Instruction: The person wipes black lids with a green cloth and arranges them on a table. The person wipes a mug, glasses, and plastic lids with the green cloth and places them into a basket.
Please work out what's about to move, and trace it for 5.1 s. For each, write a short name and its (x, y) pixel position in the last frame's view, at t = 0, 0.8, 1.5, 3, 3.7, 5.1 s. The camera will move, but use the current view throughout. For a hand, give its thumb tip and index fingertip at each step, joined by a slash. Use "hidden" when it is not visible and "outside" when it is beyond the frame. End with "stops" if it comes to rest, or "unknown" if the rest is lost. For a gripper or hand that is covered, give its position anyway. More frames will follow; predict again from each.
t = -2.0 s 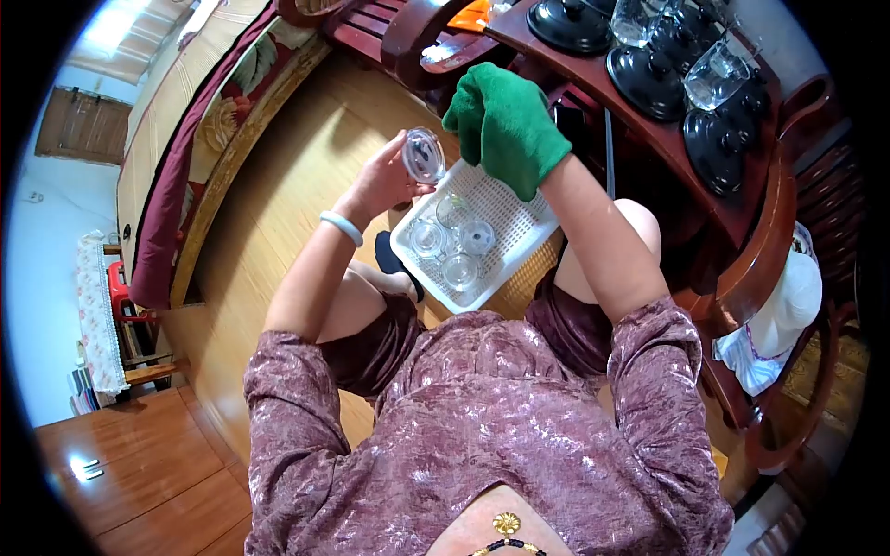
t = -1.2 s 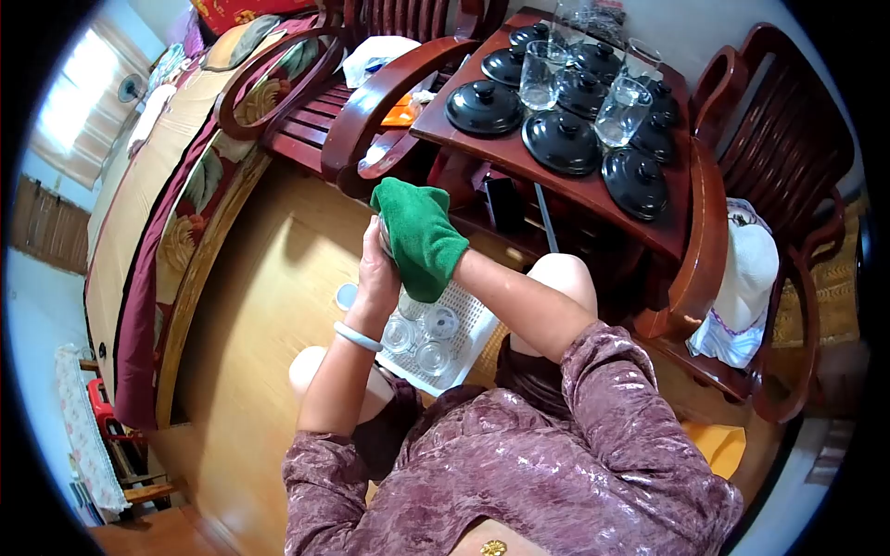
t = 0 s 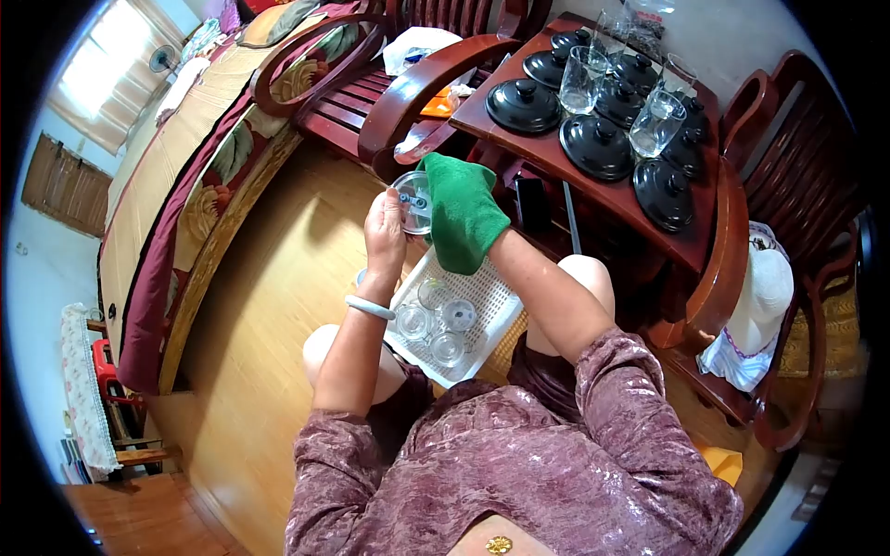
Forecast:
green cloth: (463, 210) (460, 219) (451, 222) (453, 224) (451, 216) (458, 253)
clear plastic lid: (414, 203) (410, 202) (399, 204) (397, 206) (377, 183) (464, 117)
left hand: (385, 189)/(406, 200) (382, 195)/(399, 198) (390, 199)/(390, 202) (373, 189)/(390, 201) (357, 192)/(378, 190) (452, 124)/(452, 123)
right hand: (426, 213)/(427, 179) (418, 212)/(423, 196) (407, 198)/(413, 186) (420, 218)/(415, 199) (408, 210)/(419, 194) (451, 275)/(444, 268)

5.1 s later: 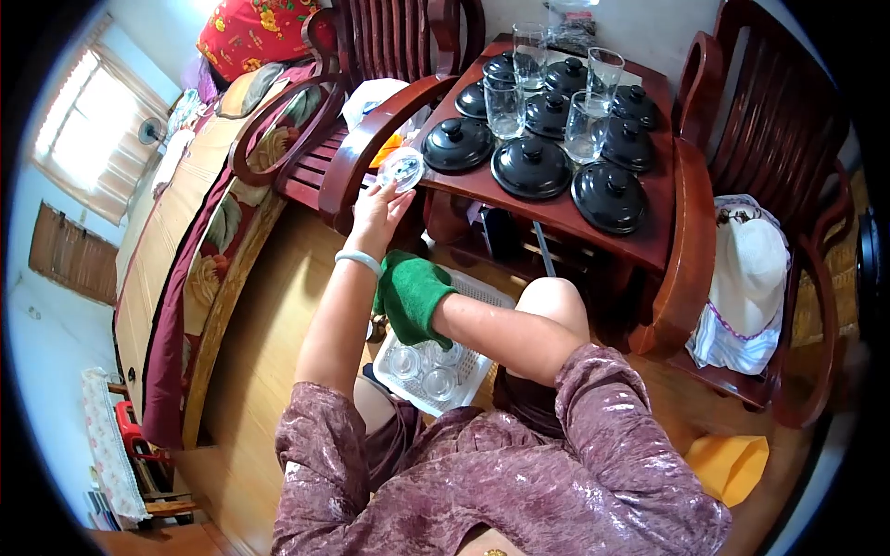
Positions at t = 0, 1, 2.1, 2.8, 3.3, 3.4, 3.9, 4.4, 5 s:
green cloth: (412, 296) (412, 304) (447, 242) (447, 248) (440, 256) (442, 255) (439, 245) (402, 265) (404, 280)
clear plastic lid: (400, 170) (455, 121) hidden hidden hidden hidden (454, 120) stops
clear plastic lid: (445, 353) (445, 353) (445, 353) (445, 353) (449, 346) (441, 326) (384, 290) (362, 270) (362, 262)
left hand: (394, 177)/(396, 175) (436, 122)/(435, 131) (379, 284)/(385, 282) (451, 354)/(441, 331) (449, 355)/(443, 331) (447, 336)/(436, 316) (362, 284)/(394, 275) (338, 253)/(380, 247) (372, 259)/(349, 238)
right hand: (407, 318)/(402, 312) (393, 307)/(378, 300) (416, 255)/(416, 256) (421, 263)/(410, 253) (422, 276)/(411, 266) (424, 273)/(412, 263) (400, 229)/(402, 237) (376, 256)/(375, 239) (368, 239)/(354, 254)

